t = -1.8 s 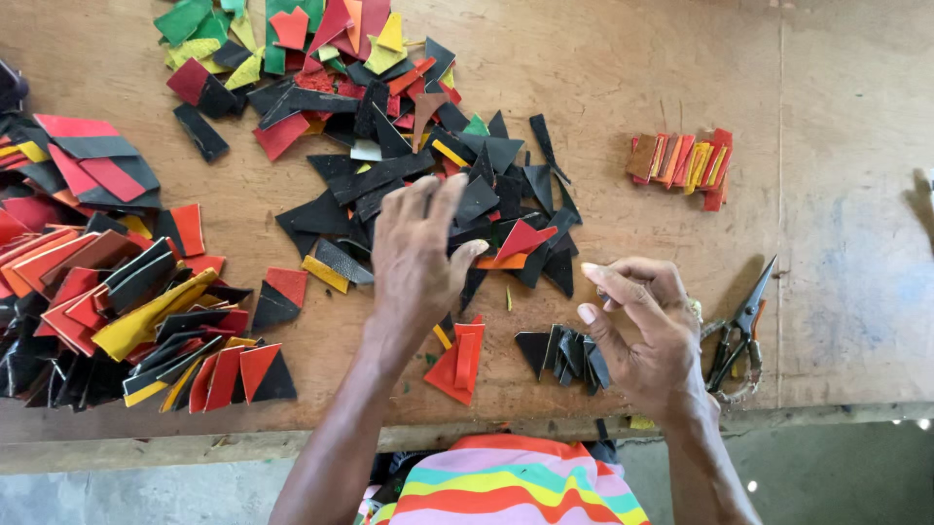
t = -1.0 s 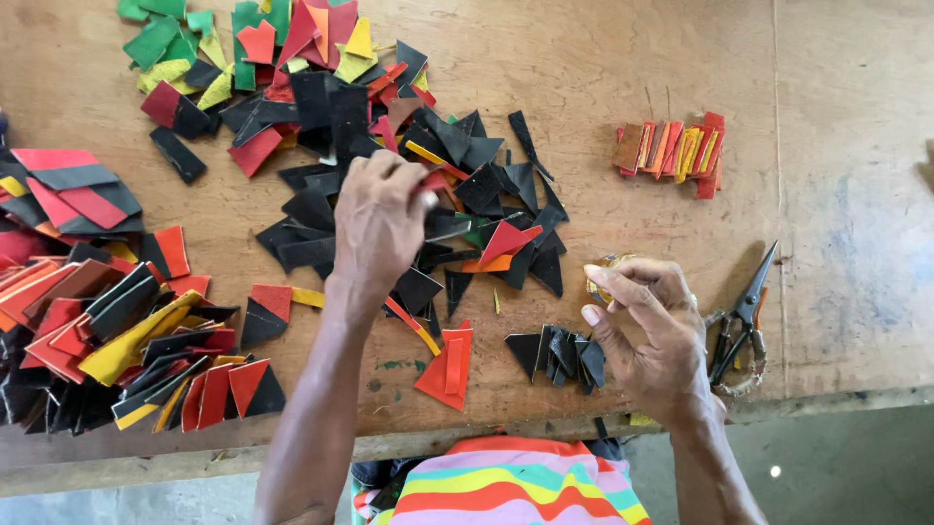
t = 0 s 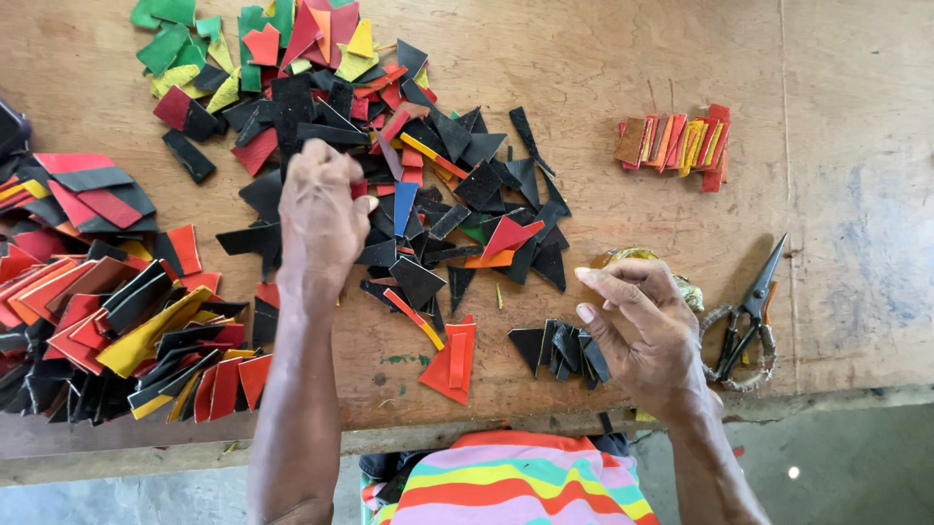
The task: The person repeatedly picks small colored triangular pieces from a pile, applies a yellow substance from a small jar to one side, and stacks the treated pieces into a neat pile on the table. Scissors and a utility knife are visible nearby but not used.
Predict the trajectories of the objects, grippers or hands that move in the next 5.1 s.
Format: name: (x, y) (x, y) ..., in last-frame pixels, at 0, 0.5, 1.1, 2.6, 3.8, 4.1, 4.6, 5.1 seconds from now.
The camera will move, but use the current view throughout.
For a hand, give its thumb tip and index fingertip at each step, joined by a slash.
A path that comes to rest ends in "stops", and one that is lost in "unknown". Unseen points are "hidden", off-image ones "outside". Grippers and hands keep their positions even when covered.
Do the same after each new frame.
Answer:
red and black leather piece: hidden (375, 187) (351, 190) (482, 235) (235, 259) stops
blue leather strip: (404, 207) (404, 207) (371, 193) (521, 277) stops
left hand: (367, 202)/(357, 173) (372, 189)/(379, 168) (376, 199)/(347, 159) (466, 246)/(465, 221) (427, 258)/(419, 222) (381, 239)/(397, 208) (374, 179)/(370, 153) (314, 46)/outside
right hand: (582, 312)/(583, 275) (452, 236)/(461, 161) (410, 168)/(401, 107) (510, 236)/(521, 169) (482, 244)/(483, 186) (480, 224)/(490, 155) (420, 150)/(430, 48) (406, 64)/outside

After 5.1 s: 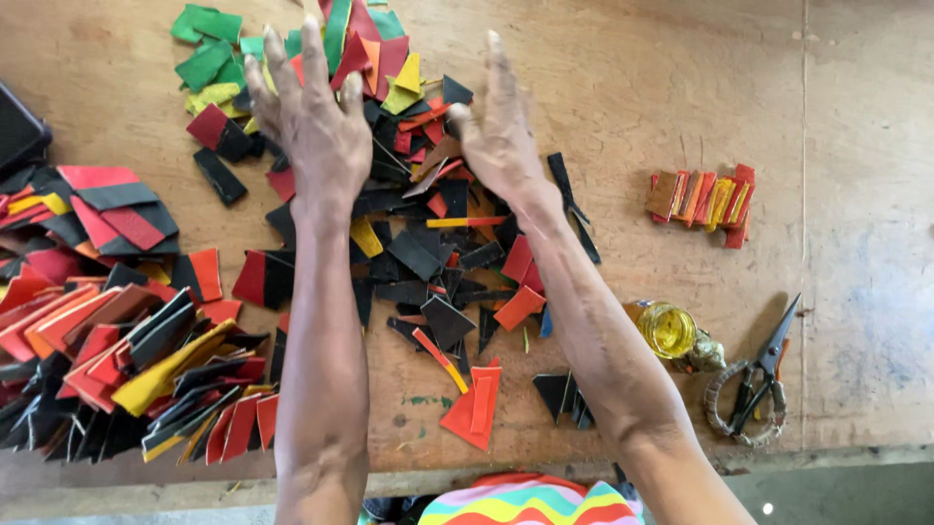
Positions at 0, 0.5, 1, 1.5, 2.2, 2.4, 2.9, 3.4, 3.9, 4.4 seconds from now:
large red leather piece: (391, 57) (420, 35) (513, 196) (513, 196) (513, 196) (513, 196) (513, 196) (513, 196) (487, 197) (414, 130)
green L-shaped leather piece: (339, 29) (444, 52) (502, 192) (493, 200) (429, 164) stops
yellow leather scrap: hidden hidden (535, 266) (535, 266) (535, 266) (539, 263) (546, 239) (460, 197) (359, 123) hidden
left hand: (358, 77)/(306, 15) (431, 122)/(417, 71) (433, 241)/(417, 198) (493, 204)/(463, 154) (485, 227)/(476, 215) (463, 211)/(459, 193) (452, 204)/(453, 195) (472, 206)/(467, 179) (460, 210)/(441, 165) (390, 157)/(376, 136)
right hand: (448, 101)/(494, 8) (440, 154)/(481, 28) (526, 267)/(554, 162) (566, 256)/(605, 184) (535, 254)/(554, 192) (542, 252)/(554, 199) (550, 230)/(586, 169) (507, 210)/(538, 140) (502, 249)/(520, 181) (539, 231)/(566, 176)

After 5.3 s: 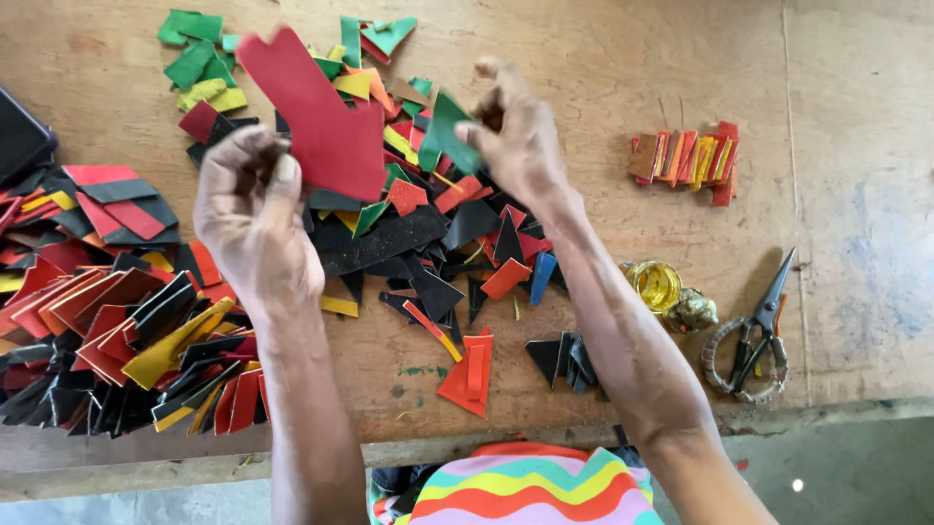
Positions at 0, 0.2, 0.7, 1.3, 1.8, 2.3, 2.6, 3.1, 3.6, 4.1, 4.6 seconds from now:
large red leather piece: (321, 120) (352, 151) (387, 128) (268, 59) stops
wide green leather piece: (447, 134) (394, 73) stops
crimson four-sided leather piece: hidden hidden hidden hidden hidden hidden hidden hidden (470, 205) (519, 291) (519, 291)
left hand: (294, 156)/(263, 131) (329, 191)/(305, 170) (396, 175)/(365, 144) (324, 174)/(290, 146) (342, 164)/(326, 138) (306, 160)/(292, 154) (338, 134)/(318, 134) (308, 141)/(292, 111) (355, 169)/(353, 154) (437, 246)/(457, 204) (360, 151)/(342, 121)
right hand: (459, 130)/(479, 57) (458, 83)/(478, 14) (537, 233)/(560, 154) (548, 288)/(569, 208) (405, 172)/(398, 93) (374, 153)/(375, 86) (405, 122)/(397, 56) (407, 122)/(392, 54) (468, 181)/(460, 127) (478, 187)/(468, 125) (497, 186)/(489, 127)

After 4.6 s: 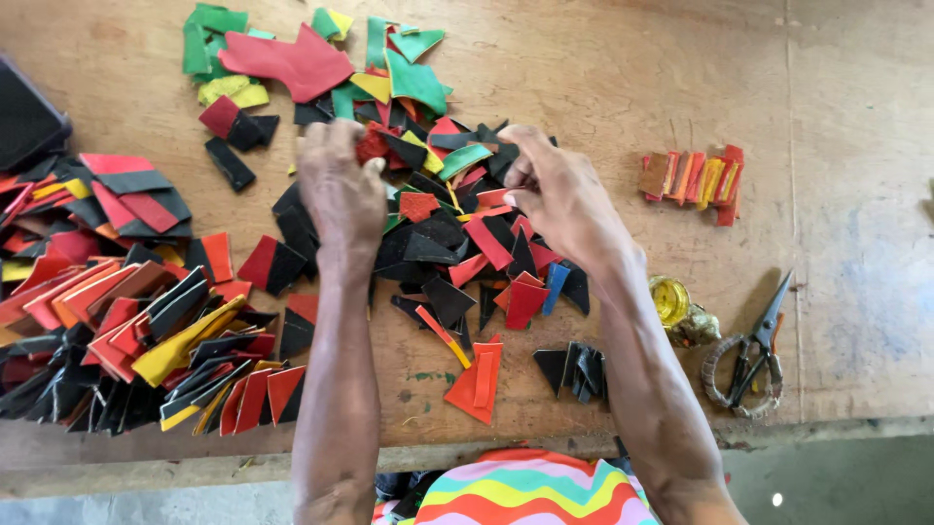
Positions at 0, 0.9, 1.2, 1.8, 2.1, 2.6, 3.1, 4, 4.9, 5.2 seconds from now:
orange-red leather piece: hidden (543, 251) (568, 269) (604, 299) (629, 314) (631, 313) (630, 302) (627, 321) (623, 299) (641, 308)
left hand: (373, 155)/(357, 125) (525, 256)/(535, 223) (562, 284)/(561, 256) (604, 304)/(606, 278) (626, 321)/(632, 290) (627, 322)/(632, 288) (626, 311)/(629, 280) (627, 318)/(631, 303) (623, 307)/(628, 289) (643, 316)/(647, 291)
right hand: (508, 194)/(503, 136) (667, 352)/(677, 297) (652, 334)/(659, 286) (702, 350)/(724, 315) (673, 404)/(706, 313) (654, 407)/(687, 309) (651, 415)/(681, 346) (658, 370)/(692, 321) (665, 379)/(683, 364) (709, 314)/(735, 275)

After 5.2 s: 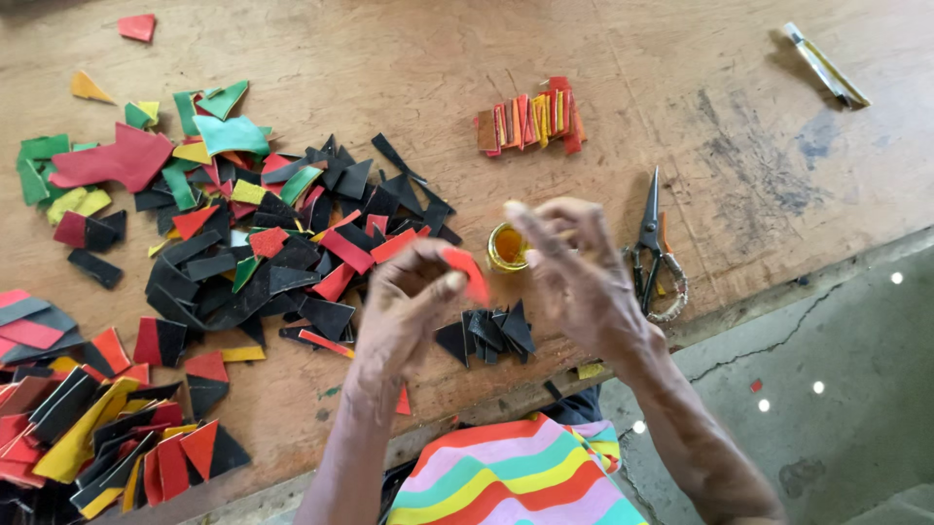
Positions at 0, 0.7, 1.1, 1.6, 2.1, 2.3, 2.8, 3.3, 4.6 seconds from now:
orange-red leather piece: (466, 273) (480, 133) stops
orange-red leather strip: (393, 245) (393, 245) (393, 245) (393, 245) (401, 242) (405, 241) (413, 238) (463, 288) (438, 297)
left hand: (459, 280)/(455, 257) (463, 139)/(484, 127) (447, 222)/(457, 196) (373, 264)/(375, 241) (421, 221)/(410, 198) (427, 209)/(430, 183) (416, 251)/(395, 237) (451, 304)/(449, 271) (430, 298)/(423, 277)
right hand: (530, 257)/(511, 217) (607, 264)/(621, 218) (558, 282)/(562, 228) (524, 300)/(516, 245) (519, 287)/(506, 243) (532, 290)/(521, 246) (545, 286)/(552, 249) (485, 363)/(480, 258) (526, 302)/(518, 249)

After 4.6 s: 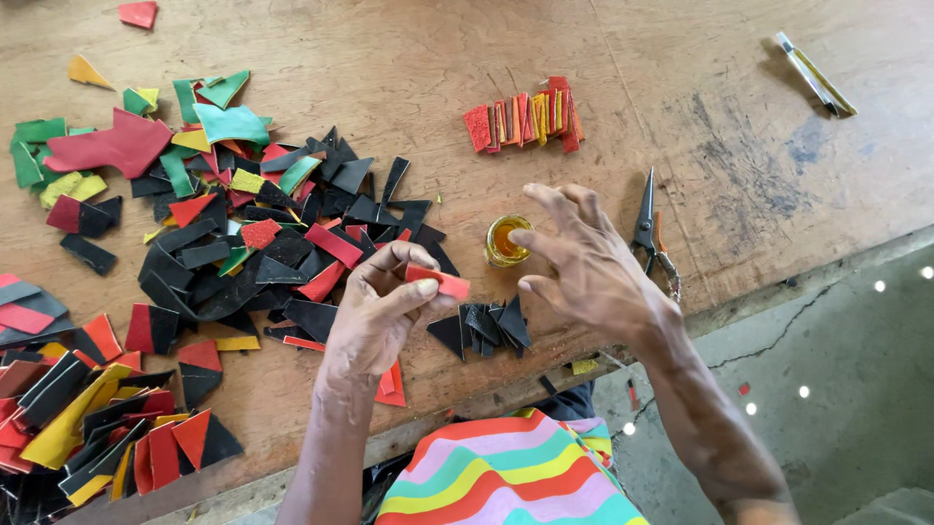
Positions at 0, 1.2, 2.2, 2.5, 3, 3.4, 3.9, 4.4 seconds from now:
orange-red leather strip: (438, 283) (454, 268) (474, 148) (481, 122) (474, 127) stops
crimson four-sided leather piece: (400, 296) (400, 296) (400, 296) (400, 296) (400, 296) (399, 294) (360, 281) (425, 270)
left hand: (430, 283)/(423, 263) (440, 271)/(446, 246) (469, 158)/(472, 148) (476, 135)/(480, 117) (407, 160)/(428, 145) (415, 303)/(387, 277) (349, 289)/(332, 266) (417, 278)/(409, 249)
right hand: (525, 291)/(517, 238) (492, 346)/(468, 277) (577, 237)/(590, 178) (611, 242)/(626, 190) (575, 269)/(575, 219) (529, 292)/(520, 244) (515, 277)/(502, 236) (536, 291)/(535, 252)

